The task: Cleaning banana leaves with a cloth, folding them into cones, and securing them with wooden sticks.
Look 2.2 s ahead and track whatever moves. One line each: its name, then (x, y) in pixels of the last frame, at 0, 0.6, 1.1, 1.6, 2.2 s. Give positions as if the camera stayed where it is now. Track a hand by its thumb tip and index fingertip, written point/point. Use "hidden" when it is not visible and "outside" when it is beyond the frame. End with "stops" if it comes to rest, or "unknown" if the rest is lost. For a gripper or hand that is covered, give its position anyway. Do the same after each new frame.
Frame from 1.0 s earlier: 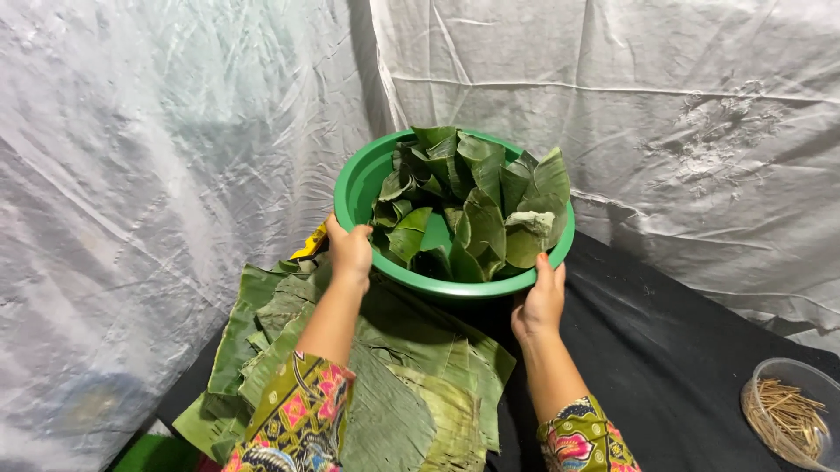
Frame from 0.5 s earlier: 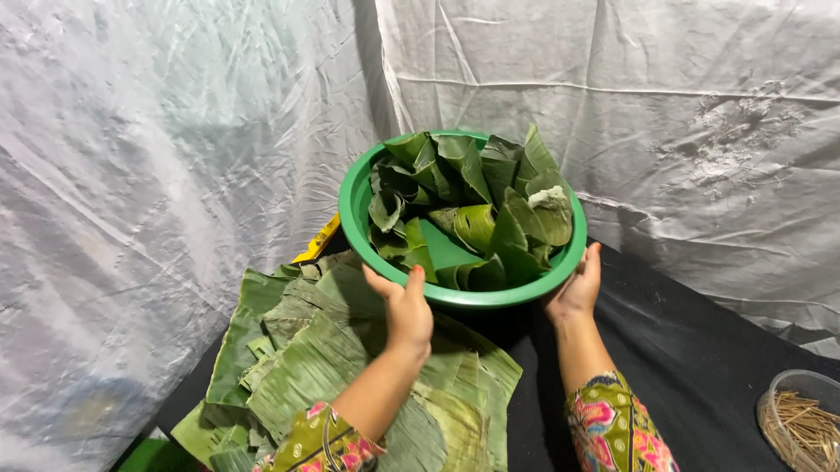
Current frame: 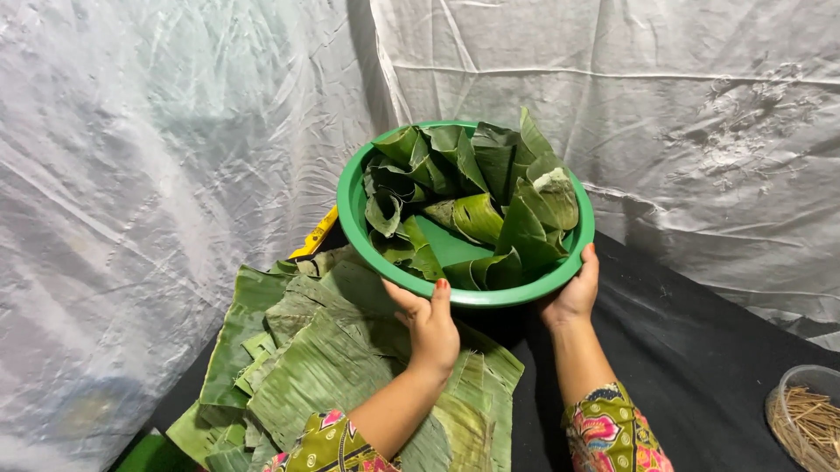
left hand: (442, 277)/(384, 273) (478, 317)/(425, 286) (386, 251)/(316, 245) (352, 219)/(349, 214) (376, 254)/(351, 232)
right hand: (593, 243)/(573, 230) (599, 223)/(574, 219) (567, 252)/(580, 239) (551, 272)/(577, 251) (551, 275)/(574, 243)

